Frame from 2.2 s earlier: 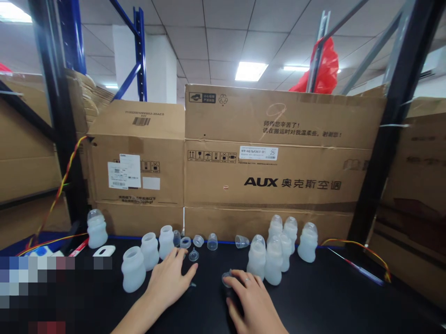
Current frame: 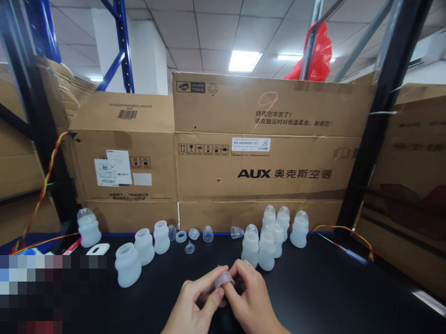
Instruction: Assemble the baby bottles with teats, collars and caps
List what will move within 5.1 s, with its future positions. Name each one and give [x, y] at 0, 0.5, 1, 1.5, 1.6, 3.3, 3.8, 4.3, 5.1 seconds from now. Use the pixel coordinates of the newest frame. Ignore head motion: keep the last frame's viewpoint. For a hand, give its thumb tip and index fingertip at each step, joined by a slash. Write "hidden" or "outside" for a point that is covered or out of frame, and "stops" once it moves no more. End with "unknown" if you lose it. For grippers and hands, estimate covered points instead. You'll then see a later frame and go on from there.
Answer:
clear silicone teat: [223, 280] [224, 276] [218, 278] [217, 278] [218, 271] hidden hidden [199, 310] [234, 261]
translucent screw collar: [224, 279] [228, 286] [219, 279] [217, 286] [219, 280] hidden hidden [199, 314] [228, 267]
frosted baby bottle body: [161, 238] [161, 238] [161, 238] [161, 238] [161, 238] [210, 277] [210, 277] [216, 275] [209, 292]
left hand: [225, 289]/[228, 269] [229, 295]/[230, 273] [216, 283]/[222, 269] [210, 271]/[209, 263] [200, 260]/[198, 252] [208, 274]/[210, 263] [212, 273]/[214, 253] [220, 288]/[222, 269] [210, 280]/[223, 283]

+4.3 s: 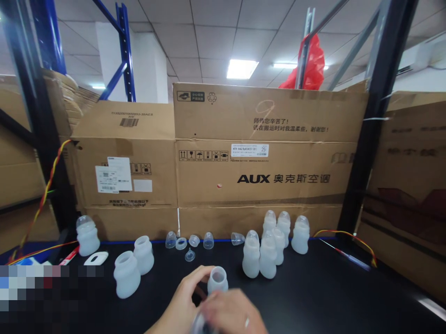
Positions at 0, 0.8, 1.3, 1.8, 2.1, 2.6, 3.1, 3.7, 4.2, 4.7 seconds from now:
clear silicone teat: [200, 322] [236, 270] [238, 271] [223, 250] [238, 278] [245, 296] [254, 318] [251, 293] [250, 288] [248, 277]
translucent screw collar: [201, 326] [230, 275] [230, 277] [219, 257] [228, 284] [235, 296] [241, 318] [243, 296] [243, 292] [241, 281]
frosted baby bottle body: [217, 284] [211, 302] [208, 306] [199, 286] [202, 306] [207, 316] [211, 326] [219, 313] [220, 306] [221, 299]
left hand: [221, 298]/[223, 278] [211, 290]/[225, 292] [210, 280]/[223, 308] [204, 264]/[212, 283] [207, 278]/[219, 302] [215, 301]/[227, 311] [213, 308]/[204, 333] [225, 330]/[232, 297] [229, 330]/[224, 282] unknown
right hand: [207, 331]/[201, 316] [240, 282]/[233, 248] [234, 292]/[225, 261] [233, 271]/[234, 285] [232, 295]/[223, 272] [230, 281]/[228, 285] [240, 332]/[227, 319] [226, 296]/[249, 308] [227, 288]/[246, 306] [228, 274]/[240, 293]

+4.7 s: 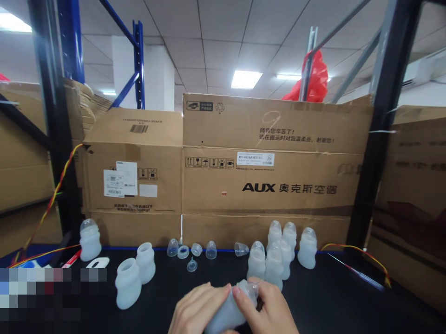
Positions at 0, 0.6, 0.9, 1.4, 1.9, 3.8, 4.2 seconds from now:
clear silicone teat: [253, 290] [242, 273] [244, 269] [245, 268] [245, 268] [246, 262] [246, 262]
translucent screw collar: [246, 294] [241, 281] [244, 276] [244, 275] [244, 274] [246, 269] [246, 269]
frosted baby bottle body: [226, 314] [239, 304] [242, 298] [242, 297] [241, 296] [244, 289] [244, 289]
frosted baby bottle body: [145, 263] hidden hidden hidden hidden [214, 292] [214, 293]
clear silicone teat: [187, 304] [187, 304] [187, 304] [187, 304] [187, 304] hidden [213, 331]
right hand: [233, 287]/[246, 308] [237, 288]/[238, 277] [243, 284]/[244, 262] [244, 282]/[244, 262] [246, 281]/[244, 261] unknown

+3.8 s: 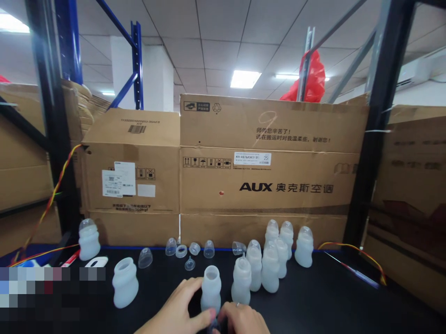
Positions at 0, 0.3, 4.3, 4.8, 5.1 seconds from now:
frosted baby bottle body: [211, 290] [201, 253] stops
left hand: [209, 313]/[213, 285] [193, 266]/[196, 258] unknown

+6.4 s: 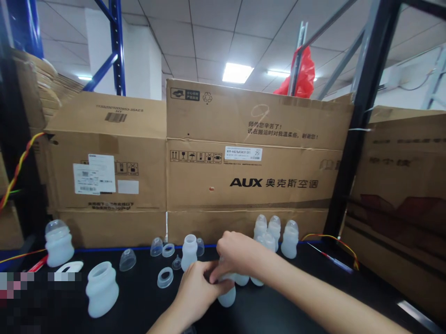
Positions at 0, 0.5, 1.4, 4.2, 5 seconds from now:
translucent screw collar: [228, 259] [230, 256] [242, 240] [242, 240] [249, 243]
frosted baby bottle body: [226, 291] [229, 273] [242, 253] [242, 253] [245, 258]
clear dome cap: [229, 249] [231, 248] [242, 233] [242, 233] [250, 238]
capped baby bottle: hidden [268, 250] [288, 244] [279, 251] [279, 251]
left hand: [229, 283]/[223, 285] [235, 271]/[234, 259] [219, 245]/[217, 238] [213, 315]/[208, 310] [194, 320]/[201, 299]
right hand: [212, 277]/[224, 265] [261, 251]/[270, 249] [289, 243]/[292, 232] [229, 257]/[233, 243] [242, 264]/[247, 271]

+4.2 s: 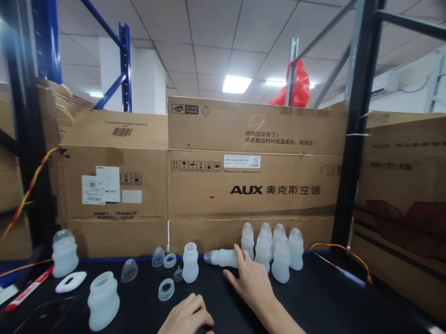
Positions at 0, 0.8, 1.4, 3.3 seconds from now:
translucent screw collar: [215, 257] [252, 254] [250, 244] [245, 247]
frosted baby bottle body: [228, 258] [248, 269] [249, 259] [243, 262]
clear silicone teat: hidden [198, 324] [197, 326] [210, 332]
translucent screw collar: [166, 289] [166, 289] [166, 294] [209, 331]
clear dome cap: [209, 257] [253, 248] [250, 237] [246, 239]
left hand: [216, 333]/[210, 328] outside/[202, 315] [169, 296]/[170, 295] outside/[209, 309]
right hand: [232, 269]/[236, 254] [245, 277]/[251, 284] [250, 270]/[259, 290] unknown

